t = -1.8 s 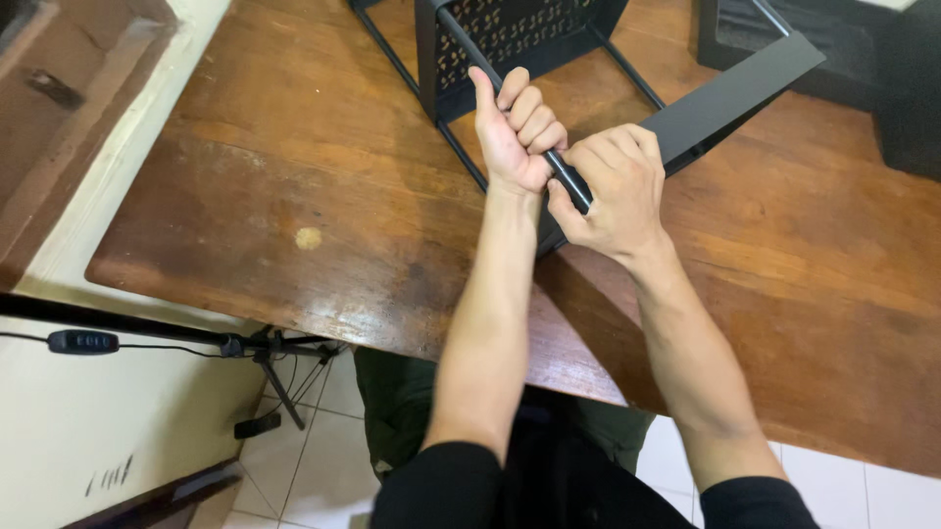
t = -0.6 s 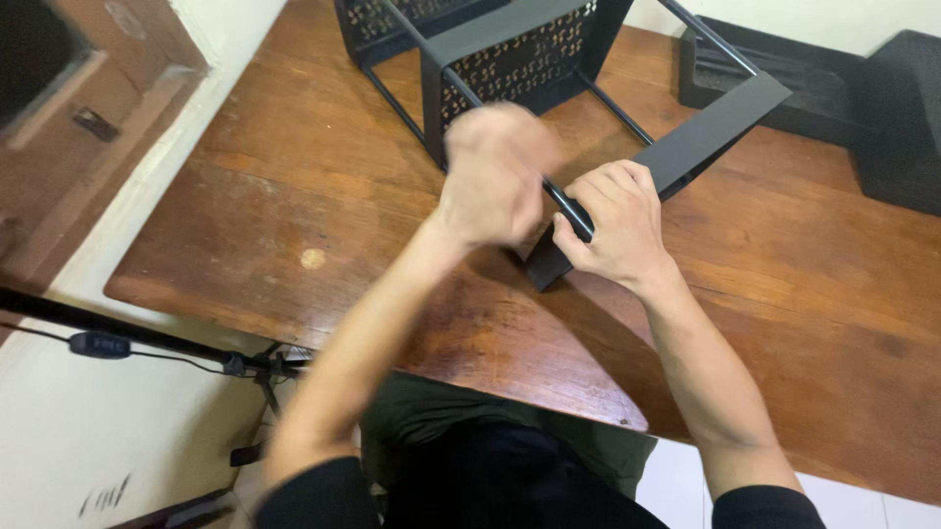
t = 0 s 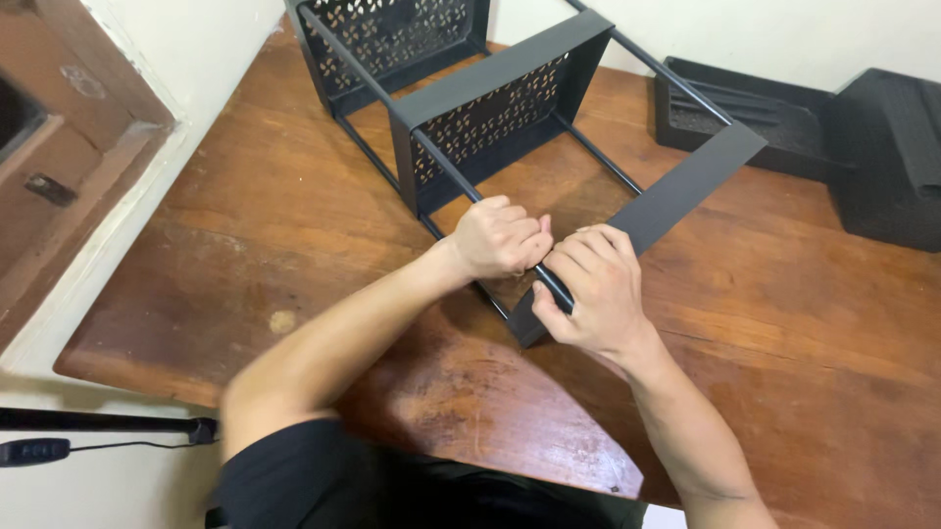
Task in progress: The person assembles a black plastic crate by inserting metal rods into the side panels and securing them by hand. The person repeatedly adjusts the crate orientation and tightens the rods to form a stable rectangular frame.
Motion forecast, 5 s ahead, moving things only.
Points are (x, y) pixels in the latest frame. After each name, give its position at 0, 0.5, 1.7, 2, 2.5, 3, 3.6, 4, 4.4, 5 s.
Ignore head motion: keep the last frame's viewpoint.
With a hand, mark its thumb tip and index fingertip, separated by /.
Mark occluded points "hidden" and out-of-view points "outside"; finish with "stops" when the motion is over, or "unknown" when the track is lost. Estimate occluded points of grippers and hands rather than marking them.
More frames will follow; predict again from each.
black three-tier plastic rack: (497, 115) (495, 116) (460, 104) (385, 97) (372, 86) (372, 90) (368, 91) (386, 103) (436, 87) (429, 79)
left hand: (550, 224)/(528, 247) (527, 257)/(517, 253) (379, 173)/(407, 173) (331, 159)/(364, 155) (321, 128)/(361, 136) (324, 127)/(362, 149) (317, 124)/(349, 139) (450, 251)/(461, 216) (552, 262)/(536, 234) (559, 271)/(534, 270)
right hand: (537, 293)/(546, 269) (536, 290)/(543, 265) (471, 279)/(481, 258) (407, 257)/(418, 237) (395, 242)/(405, 226) (397, 237)/(404, 223) (400, 239)/(412, 223) (479, 252)/(485, 229) (552, 265)/(550, 235) (563, 277)/(556, 251)

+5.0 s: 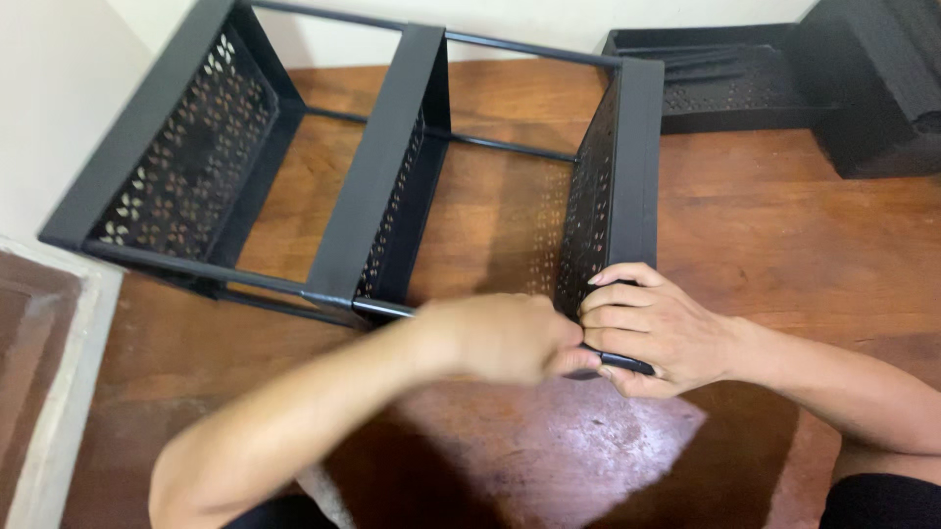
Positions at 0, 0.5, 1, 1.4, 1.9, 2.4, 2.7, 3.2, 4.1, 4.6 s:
black three-tier plastic rack: (390, 176) (384, 179) (390, 182) (390, 186) (389, 203) (397, 187) (404, 211) (362, 221) (378, 76) (405, 76)
left hand: (599, 370)/(564, 358) (593, 365)/(549, 354) (587, 350)/(547, 322) (577, 340)/(576, 313) (602, 374)/(555, 352) (579, 350)/(580, 324) (541, 364)/(547, 352) (603, 378)/(578, 347) (721, 237)/(651, 214) (705, 275)/(617, 255)
right hand: (602, 370)/(588, 343) (604, 366)/(589, 339) (602, 365)/(589, 341) (594, 345)/(587, 311) (596, 372)/(591, 347) (591, 361)/(590, 339) (598, 350)/(600, 335) (708, 221)/(735, 153) (708, 259)/(709, 207) (695, 281)/(690, 239)

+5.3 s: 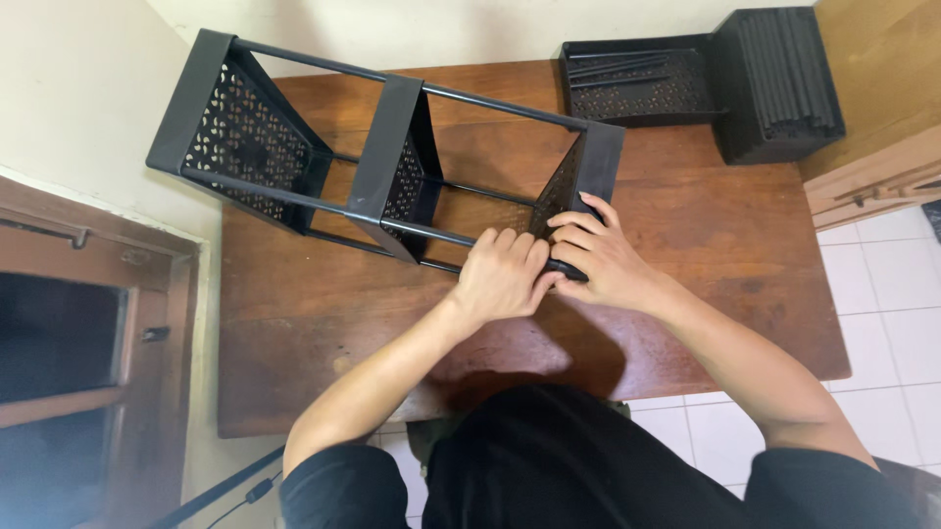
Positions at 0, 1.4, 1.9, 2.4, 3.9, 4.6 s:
black three-tier plastic rack: (397, 165) (261, 139) (253, 132) (275, 125) (369, 130) (384, 183)
left hand: (563, 272)/(537, 255) (276, 174)/(317, 179) (266, 167)/(308, 174) (289, 166)/(327, 172) (474, 310)/(457, 288) (445, 305)/(415, 291)
right hand: (552, 279)/(556, 256) (376, 242)/(369, 218) (375, 246)/(365, 224) (391, 237)/(376, 191) (561, 86)/(549, 91) (508, 231)/(500, 205)

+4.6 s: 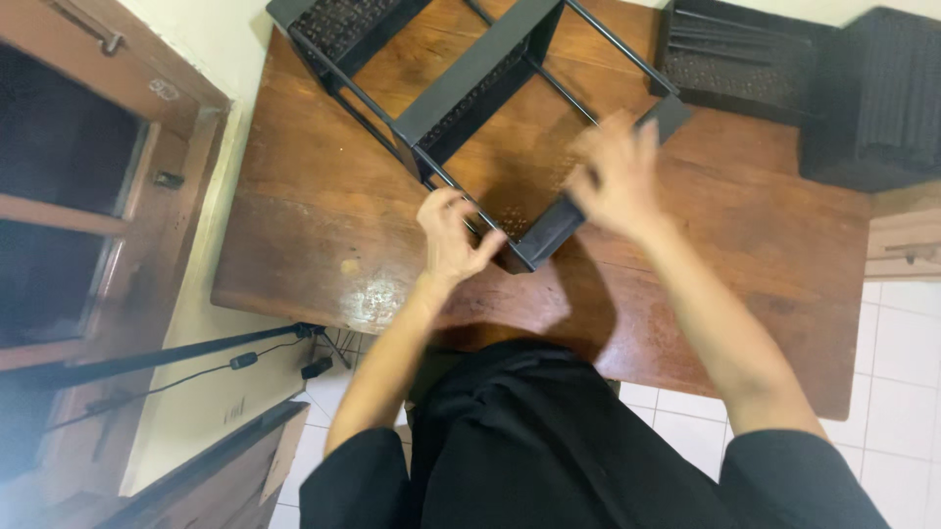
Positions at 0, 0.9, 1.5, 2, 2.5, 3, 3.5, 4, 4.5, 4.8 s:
black three-tier plastic rack: (473, 85) (466, 82) (500, 95) (546, 111) (515, 138) (520, 143) (488, 133) (477, 126) (481, 123) (475, 103)
left hand: (500, 231)/(474, 208) (427, 165)/(454, 195) (551, 251)/(553, 222) (659, 265)/(645, 253) (687, 252)/(672, 263) (682, 255)/(672, 247) (596, 290)/(580, 278) (582, 293)/(563, 278) (578, 280)/(566, 267) (498, 248)/(491, 239)
right hand: (579, 179)/(581, 148) (479, 243)/(480, 228) (566, 257)/(572, 234) (653, 254)/(700, 252) (662, 245)/(693, 240) (662, 251)/(697, 234) (602, 297)/(608, 275) (582, 294)/(581, 274) (580, 290)/(584, 278) (559, 269)/(565, 262)

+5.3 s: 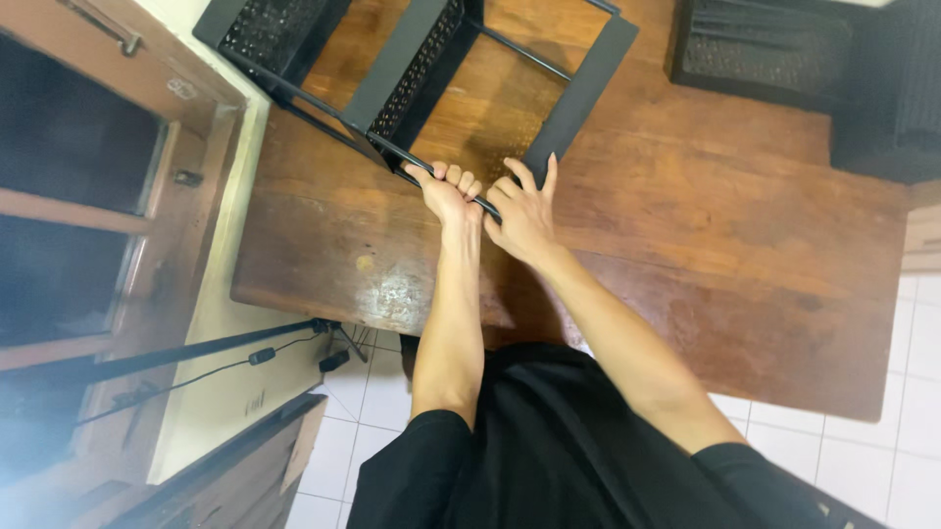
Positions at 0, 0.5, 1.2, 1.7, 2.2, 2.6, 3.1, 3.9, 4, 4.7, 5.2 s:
black three-tier plastic rack: (412, 73) (424, 70) (432, 49) (434, 69) (436, 45) (420, 44) (446, 79) (457, 72) (455, 79) (442, 80) (452, 62)
left hand: (404, 168)/(441, 178) (405, 157)/(441, 167) (405, 147)/(447, 149) (399, 144)/(438, 155) (400, 140)/(438, 146) (490, 229)/(480, 198) (576, 243)/(535, 206) (595, 246)/(557, 231) (600, 247)/(564, 226) (590, 228)/(547, 236) (606, 216)/(563, 199)
right hand: (489, 213)/(494, 203) (481, 215)/(486, 202) (478, 215)/(482, 203) (479, 213)/(484, 202) (480, 214)/(486, 202) (552, 146)/(559, 142) (686, 47)/(655, 65) (591, 244)/(600, 229) (594, 242)/(606, 229) (620, 240)/(631, 237) (615, 219)/(623, 173)

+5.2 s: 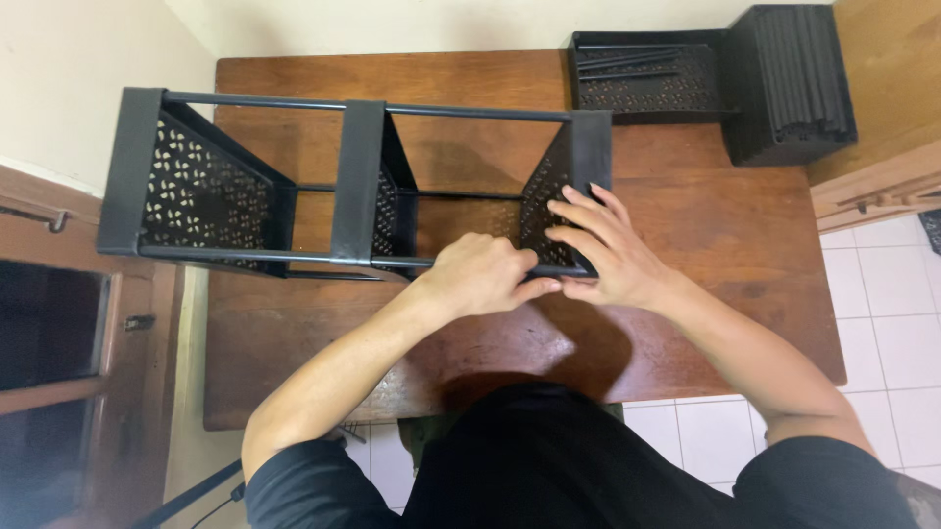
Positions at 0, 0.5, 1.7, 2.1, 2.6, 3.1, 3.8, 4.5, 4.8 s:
black three-tier plastic rack: (373, 188) (368, 177) (368, 167) (379, 189) (379, 192) (381, 187) (378, 186) (377, 145) (411, 129)
left hand: (554, 291)/(511, 281) (546, 264)/(524, 220) (386, 213)/(351, 201) (391, 209)/(347, 179) (531, 308)/(515, 298) (543, 310)/(517, 293) (479, 237)/(464, 215) (394, 169)/(354, 147) (431, 211)/(389, 190)
right hand: (562, 285)/(556, 245) (543, 238)/(597, 160) (550, 219)/(549, 227) (548, 229)/(557, 229) (524, 313)/(521, 284) (522, 300)/(532, 272) (536, 298)/(564, 241) (562, 242)/(566, 223) (573, 247)/(585, 241)

